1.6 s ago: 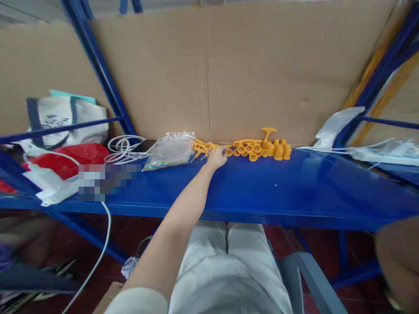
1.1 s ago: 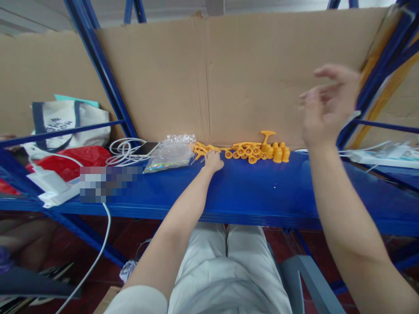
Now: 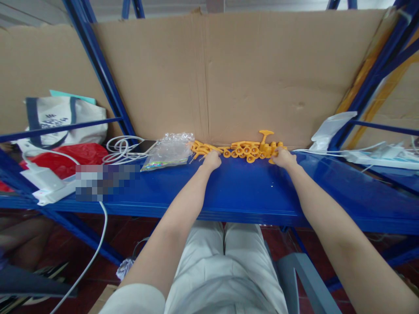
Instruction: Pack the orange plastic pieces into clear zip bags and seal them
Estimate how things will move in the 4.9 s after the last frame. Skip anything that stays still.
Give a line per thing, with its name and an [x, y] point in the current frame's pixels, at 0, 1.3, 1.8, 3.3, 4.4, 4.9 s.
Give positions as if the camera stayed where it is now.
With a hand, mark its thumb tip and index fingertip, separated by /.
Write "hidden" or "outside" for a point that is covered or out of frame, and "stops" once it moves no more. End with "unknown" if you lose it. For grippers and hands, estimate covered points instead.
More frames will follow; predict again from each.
orange T-handle corkscrew: [215, 154] [220, 162] [222, 158] [228, 156] stops
orange plastic corkscrew sleeve: [274, 156] [269, 153] [258, 154] [247, 155] stops
left hand: [216, 158]/[220, 156] [218, 160]/[217, 156] [220, 159]/[220, 157] [225, 161]/[227, 155] stops
right hand: [272, 156]/[272, 151] [265, 159]/[269, 153] [258, 156]/[255, 151] [249, 158]/[245, 149] [246, 151]/[250, 157] [246, 154]/[247, 154]

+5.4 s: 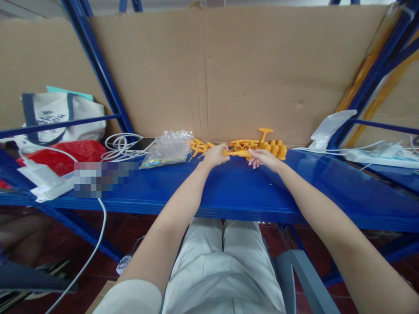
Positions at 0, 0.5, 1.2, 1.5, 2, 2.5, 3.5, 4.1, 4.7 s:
orange T-handle corkscrew: [228, 153] [228, 153] [228, 153] [229, 154] [228, 153] [228, 153] [228, 153] [239, 137] [239, 138]
orange plastic corkscrew sleeve: [245, 154] [245, 153] [245, 155] [246, 155] [243, 155] [243, 154] [244, 155] [255, 143] [255, 143]
left hand: [226, 158]/[227, 151] [228, 158]/[226, 152] [229, 157]/[228, 152] [229, 157]/[228, 152] [228, 157]/[226, 152] [228, 157]/[226, 152] [229, 157]/[227, 152] [211, 159]/[213, 153] [209, 156]/[208, 150]
right hand: [245, 147]/[249, 159] [245, 157]/[245, 151] [245, 146]/[249, 161] [246, 144]/[249, 161] [243, 153]/[245, 153] [243, 151]/[245, 157] [243, 150]/[248, 158] [256, 136]/[255, 142] [256, 137]/[257, 140]

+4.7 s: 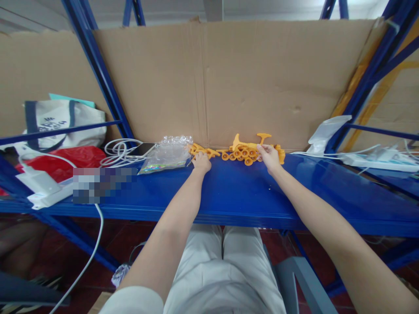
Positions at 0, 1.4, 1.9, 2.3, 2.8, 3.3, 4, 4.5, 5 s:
orange T-handle corkscrew: [238, 143] [232, 141] [221, 150] [227, 148] stops
orange plastic corkscrew sleeve: [254, 147] [250, 143] [237, 153] hidden hidden hidden hidden hidden hidden
orange T-handle corkscrew: [198, 156] [228, 168] [229, 168] [229, 168] [229, 168] [229, 167] [229, 166] stops
orange plastic corkscrew sleeve: [282, 157] [282, 157] [282, 157] [282, 157] [282, 157] [278, 156] [273, 156] [261, 157] [253, 160]
left hand: [208, 160]/[208, 155] [226, 170]/[225, 169] [228, 170]/[226, 169] [227, 170]/[226, 170] [227, 170]/[226, 169] [228, 170]/[226, 170] [228, 168]/[227, 165] stops
right hand: [255, 142]/[256, 144] [244, 144]/[248, 140] [231, 149]/[227, 149] [230, 155]/[224, 146] [279, 151]/[288, 137] unknown

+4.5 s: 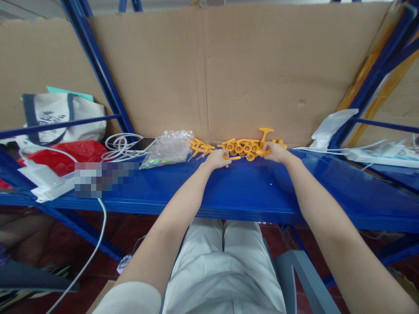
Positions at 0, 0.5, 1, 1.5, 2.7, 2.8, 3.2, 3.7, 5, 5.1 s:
orange plastic corkscrew sleeve: [263, 153] [255, 155] [248, 155] [245, 154] stops
right hand: [265, 156]/[263, 151] [259, 158]/[254, 153] [248, 158]/[243, 154] [246, 158]/[245, 151] [242, 148]/[249, 158] [242, 147]/[249, 159] [242, 157]/[246, 153] [242, 151]/[249, 160] [241, 144]/[247, 158] [242, 144]/[247, 158]

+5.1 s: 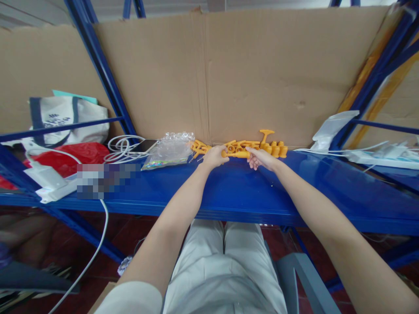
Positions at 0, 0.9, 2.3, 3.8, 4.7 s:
orange T-handle corkscrew: [227, 154] [227, 154] [218, 144] hidden hidden
orange plastic corkscrew sleeve: [243, 154] [242, 154] [231, 149] hidden hidden
orange T-handle corkscrew: hidden hidden [205, 154] [224, 161] [221, 162]
left hand: [225, 158]/[227, 154] [225, 158]/[226, 153] [210, 149]/[210, 146] [232, 162]/[233, 158] [219, 158]/[218, 157]
right hand: [243, 145]/[248, 159] [245, 146]/[245, 159] [221, 146]/[218, 143] [278, 153]/[282, 142] [275, 151]/[276, 149]

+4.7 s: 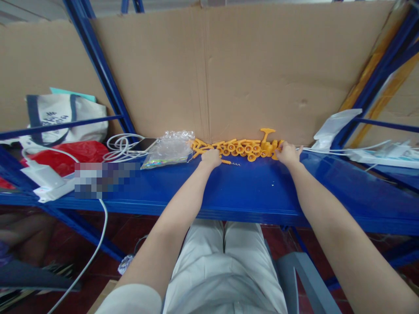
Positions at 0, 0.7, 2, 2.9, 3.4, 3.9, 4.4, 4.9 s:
orange T-handle corkscrew: [221, 161] [228, 157] stops
orange plastic corkscrew sleeve: [278, 150] [261, 154] [249, 154] [247, 155] stops
left hand: [219, 157]/[218, 156] [225, 163]/[229, 156] [226, 160]/[229, 152] stops
right hand: [276, 150]/[276, 148] [263, 157]/[260, 151] [247, 158]/[244, 153] [244, 155]/[250, 157] [245, 148]/[247, 159] [243, 155]/[248, 158] [244, 151]/[247, 157] [244, 147]/[250, 158]

